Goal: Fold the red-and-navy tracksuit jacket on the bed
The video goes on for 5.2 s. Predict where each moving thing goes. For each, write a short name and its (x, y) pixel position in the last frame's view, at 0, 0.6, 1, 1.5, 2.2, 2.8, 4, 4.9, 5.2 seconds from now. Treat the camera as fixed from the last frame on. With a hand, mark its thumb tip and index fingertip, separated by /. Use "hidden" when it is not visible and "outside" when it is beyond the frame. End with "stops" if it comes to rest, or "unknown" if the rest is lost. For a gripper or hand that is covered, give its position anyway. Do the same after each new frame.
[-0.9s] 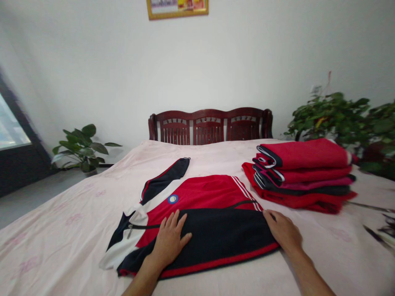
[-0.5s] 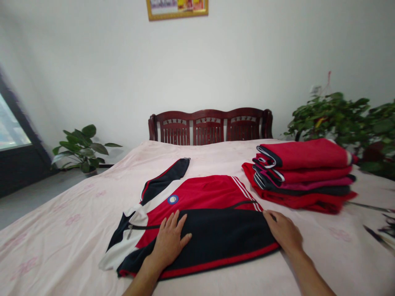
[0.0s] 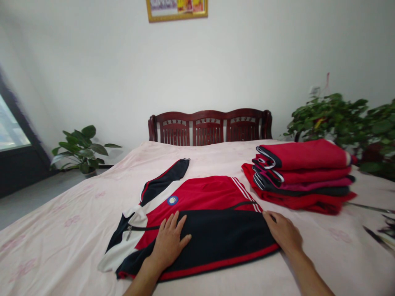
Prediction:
red-and-navy tracksuit jacket: (193, 221) (193, 221) (193, 221) (193, 221) (193, 221) (199, 209) (193, 217) (188, 214) (189, 215)
right hand: (266, 212)/(264, 215) (266, 212)/(265, 215) (266, 212)/(264, 215) (265, 211)/(264, 215) (234, 187)/(231, 186) (207, 178)/(205, 173) (204, 190)/(201, 188) (228, 182)/(224, 183) (203, 183)/(199, 181)

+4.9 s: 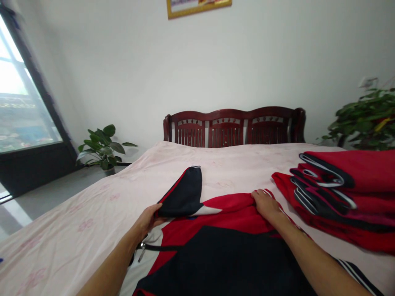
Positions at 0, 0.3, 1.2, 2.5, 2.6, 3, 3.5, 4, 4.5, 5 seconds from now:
left hand: (163, 204)/(165, 205) (165, 207)/(165, 209) (197, 199)/(190, 203) (167, 216)/(166, 219) (164, 213)/(164, 218) (165, 207)/(165, 212) (163, 206)/(164, 203) (192, 225)/(190, 211) (190, 235)/(188, 228) (191, 245)/(188, 246)
right hand: (259, 196)/(253, 196) (227, 194)/(221, 191) (203, 228)/(190, 221) (250, 197)/(250, 192) (253, 197)/(253, 190) (264, 196)/(263, 192) unknown

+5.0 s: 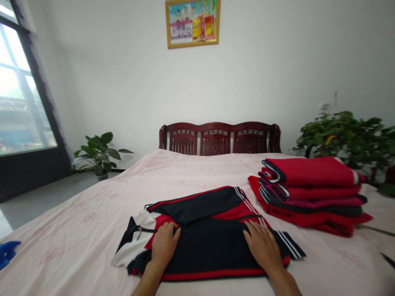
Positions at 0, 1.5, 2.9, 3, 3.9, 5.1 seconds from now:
left hand: (178, 228)/(176, 230) (173, 225)/(173, 224) (170, 227)/(171, 222) (173, 226)/(177, 219) (162, 239)/(158, 226) (157, 238)/(159, 229)
right hand: (246, 231)/(245, 222) (268, 228)/(271, 221) (266, 218)/(265, 210) (251, 221)/(249, 210) (250, 226)/(250, 217) (254, 227)/(253, 217)

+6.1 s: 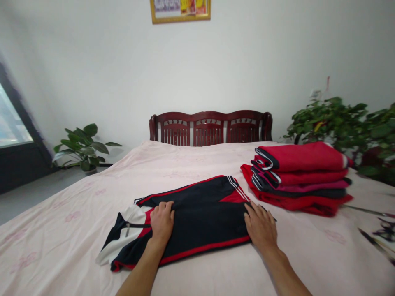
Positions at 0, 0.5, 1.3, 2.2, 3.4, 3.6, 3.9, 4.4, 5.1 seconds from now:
red-and-navy tracksuit jacket: (191, 215) (191, 215) (191, 215) (191, 215) (191, 215) (191, 215) (191, 215) (185, 215) (183, 216)
left hand: (172, 210)/(174, 204) (184, 220)/(186, 208) unknown
right hand: (248, 213)/(246, 205) (250, 213)/(247, 205) (256, 209)/(255, 203) (258, 209)/(259, 205) (263, 209)/(262, 205) (262, 210)/(264, 206) (259, 209)/(266, 207) (252, 224)/(249, 222) (233, 189)/(233, 189)

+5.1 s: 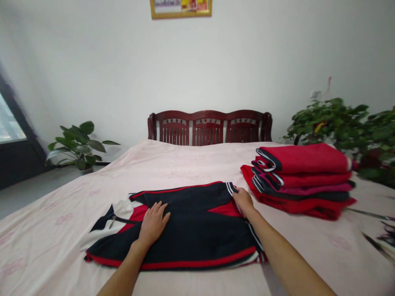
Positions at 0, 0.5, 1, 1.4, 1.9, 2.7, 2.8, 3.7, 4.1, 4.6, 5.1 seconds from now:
left hand: (168, 213)/(167, 204) (165, 212)/(165, 204) (165, 212)/(165, 204) (165, 212)/(166, 204) (192, 211)/(188, 195) (164, 192)/(166, 189) (164, 193)/(167, 189) (166, 192)/(168, 191) (195, 183)/(194, 182) (213, 217)/(213, 207) (175, 211)/(172, 203)

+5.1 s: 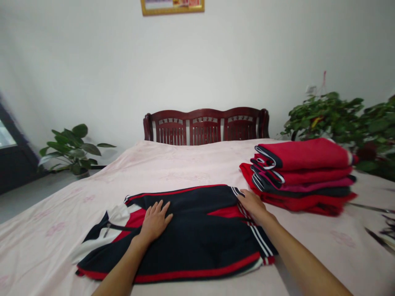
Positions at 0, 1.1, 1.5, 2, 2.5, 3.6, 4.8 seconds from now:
left hand: (173, 215)/(170, 206) (169, 212)/(168, 203) (168, 211)/(167, 203) (168, 212)/(166, 203) (167, 212)/(166, 203) (181, 211)/(179, 202) (227, 208)/(223, 200)

